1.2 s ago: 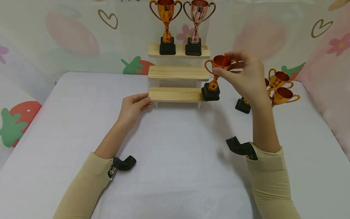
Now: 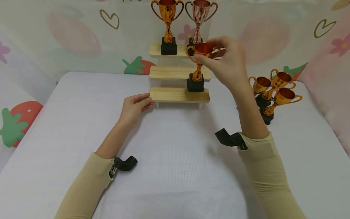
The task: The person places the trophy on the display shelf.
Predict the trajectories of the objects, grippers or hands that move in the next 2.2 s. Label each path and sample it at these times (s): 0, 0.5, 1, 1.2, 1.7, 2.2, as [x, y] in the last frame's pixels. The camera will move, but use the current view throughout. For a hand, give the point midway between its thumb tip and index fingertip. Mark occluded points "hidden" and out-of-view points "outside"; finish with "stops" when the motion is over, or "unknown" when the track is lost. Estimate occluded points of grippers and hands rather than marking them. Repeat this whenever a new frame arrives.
small gold trophy with black base: [199, 68] [187, 61] [177, 55] [174, 54] [171, 53] [169, 53]
right hand: [198, 54] [185, 47] [174, 42] [172, 42] [168, 40] [166, 40]

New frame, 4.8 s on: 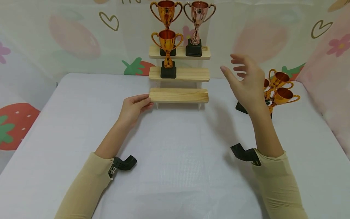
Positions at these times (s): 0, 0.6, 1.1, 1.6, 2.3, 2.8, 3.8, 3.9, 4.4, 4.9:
small gold trophy with black base: [252, 96] [252, 96] [252, 96] [252, 96] [252, 96] [252, 96] [252, 94] [251, 93] [251, 91] [248, 88]
right hand: [220, 64] [236, 64] [247, 67] [253, 68] [253, 75] [251, 80] [251, 84] [251, 83] [249, 81] [247, 78]

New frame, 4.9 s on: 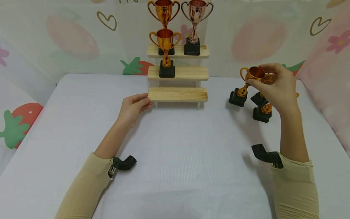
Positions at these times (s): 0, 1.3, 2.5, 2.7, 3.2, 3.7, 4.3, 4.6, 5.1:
small gold trophy with black base: [246, 86] [229, 85] [217, 80] [215, 78] [209, 73] [205, 66] [201, 58] [199, 56] [196, 54]
right hand: [246, 76] [230, 75] [218, 68] [216, 66] [210, 61] [206, 54] [201, 46] [199, 44] [195, 42]

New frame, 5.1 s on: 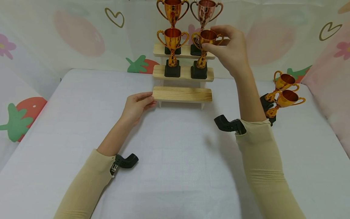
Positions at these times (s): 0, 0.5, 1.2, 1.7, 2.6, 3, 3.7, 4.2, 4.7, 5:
right hand: [203, 42] [201, 42] [207, 44] [215, 53] [226, 65] [230, 70] [247, 78] [260, 82] [268, 83] [274, 81]

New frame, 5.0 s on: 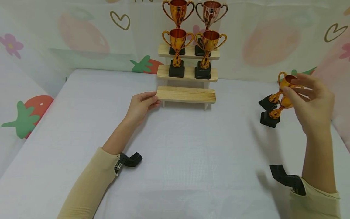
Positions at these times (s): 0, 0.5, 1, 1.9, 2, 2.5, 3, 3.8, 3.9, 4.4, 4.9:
small gold trophy with black base: [281, 109] [281, 109] [281, 109] [282, 111] [282, 111] [278, 108] [269, 105] [251, 103] [249, 103] [239, 102] [223, 90]
right hand: [278, 82] [290, 83] [292, 87] [280, 101] [280, 101] [276, 98] [267, 95] [249, 94] [247, 94] [238, 91] [224, 80]

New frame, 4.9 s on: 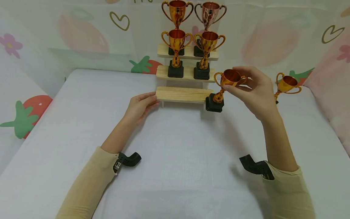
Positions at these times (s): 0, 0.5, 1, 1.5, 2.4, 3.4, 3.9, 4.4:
small gold trophy with black base: [222, 91] [207, 84] [194, 80] [183, 79] [175, 79] stops
right hand: [222, 80] [207, 72] [193, 68] [182, 67] [172, 68] [172, 67] [187, 67] [215, 63]

